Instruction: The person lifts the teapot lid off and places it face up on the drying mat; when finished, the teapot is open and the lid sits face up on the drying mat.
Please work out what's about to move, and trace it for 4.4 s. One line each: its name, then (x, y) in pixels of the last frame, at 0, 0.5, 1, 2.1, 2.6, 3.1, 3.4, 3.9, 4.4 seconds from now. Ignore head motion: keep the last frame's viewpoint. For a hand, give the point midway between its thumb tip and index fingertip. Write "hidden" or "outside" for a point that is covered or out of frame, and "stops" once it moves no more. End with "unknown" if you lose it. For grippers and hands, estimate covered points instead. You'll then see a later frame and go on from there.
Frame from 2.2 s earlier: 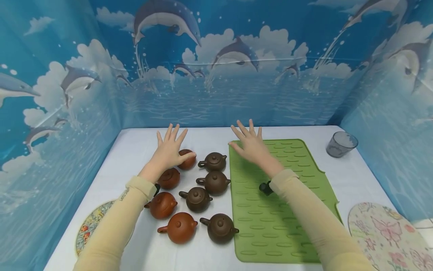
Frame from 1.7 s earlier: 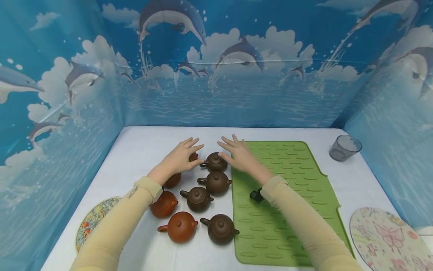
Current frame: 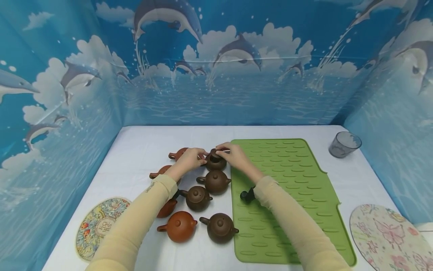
small dark brown teapot lid: (214, 154) (243, 145) (253, 148) (256, 153) stops
left hand: (214, 158) (214, 158) (214, 158) (214, 158) (208, 160) (213, 173) stops
right hand: (222, 151) (252, 143) (261, 144) (264, 148) (268, 146) (235, 161) (221, 173) stops

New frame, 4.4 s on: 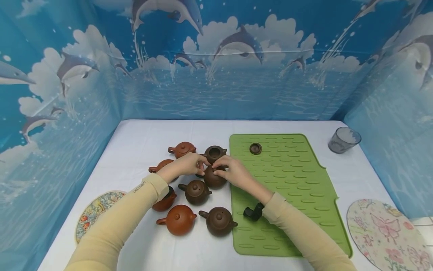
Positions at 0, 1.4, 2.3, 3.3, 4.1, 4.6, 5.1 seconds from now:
dark brown teapot lid: (214, 172) (258, 164) stops
dark brown teapot lid: (196, 188) (196, 188) (196, 188) (196, 188) (195, 188) (194, 185) (222, 177)
left hand: (213, 171) (213, 170) (211, 165) (191, 185) stops
right hand: (219, 170) (271, 159) (270, 156) (202, 181) (200, 187) (201, 182) (231, 174)

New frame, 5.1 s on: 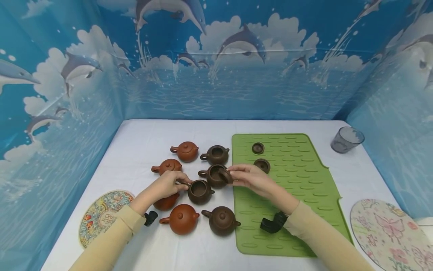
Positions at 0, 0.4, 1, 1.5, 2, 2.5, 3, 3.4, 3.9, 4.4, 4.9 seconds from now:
dark brown teapot lid: (225, 176) (253, 177) (265, 187) stops
dark brown teapot lid: (222, 217) (222, 217) (222, 217) (222, 217) (222, 217) (222, 217) (222, 217) (222, 216) (222, 216) (234, 191) (278, 143)
left hand: (197, 186) (197, 186) (197, 186) (197, 186) (200, 184) (217, 210) (219, 213) stops
right hand: (234, 173) (262, 173) (274, 181) (273, 182) (274, 175) (250, 189) (228, 213) (227, 217) (227, 217) (244, 188) (287, 142)

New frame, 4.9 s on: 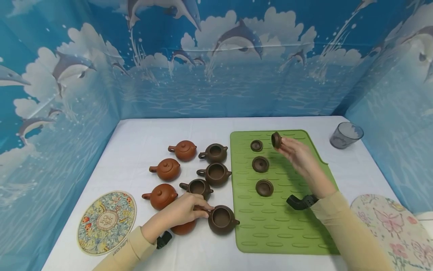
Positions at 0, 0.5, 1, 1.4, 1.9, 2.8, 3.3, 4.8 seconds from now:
left hand: (218, 214) (218, 214) (218, 214) (218, 213) (218, 213) (185, 213) (178, 218) (176, 219)
right hand: (286, 139) (288, 137) (289, 139) (288, 139) (288, 139) (231, 175) (191, 209) (183, 213)

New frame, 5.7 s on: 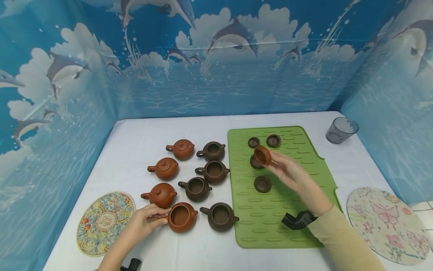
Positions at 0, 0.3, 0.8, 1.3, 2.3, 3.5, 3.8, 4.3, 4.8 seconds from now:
red clay teapot lid: (262, 155) (282, 146) (283, 153) (281, 160) stops
red clay teapot lid: (160, 192) (160, 192) (160, 192) (160, 192) (160, 192) (160, 192) (159, 192) (159, 191) (181, 186)
left hand: (176, 218) (176, 218) (176, 218) (176, 217) (169, 207) (158, 192) stops
right hand: (273, 153) (290, 144) (295, 148) (294, 153) (284, 145) (160, 190) (162, 191) (164, 190) (190, 180)

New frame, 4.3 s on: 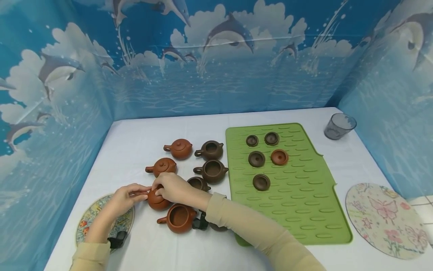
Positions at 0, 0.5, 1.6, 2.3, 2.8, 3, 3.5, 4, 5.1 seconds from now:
red clay teapot lid: (158, 192) (180, 186) (290, 170) (286, 182) stops
left hand: (157, 194) (157, 193) (156, 193) (157, 193) (157, 193) (157, 192) (150, 170) (158, 164) (162, 166)
right hand: (162, 191) (189, 180) (300, 166) (296, 174) (295, 173) (295, 169) (254, 149) (179, 156) (166, 164)

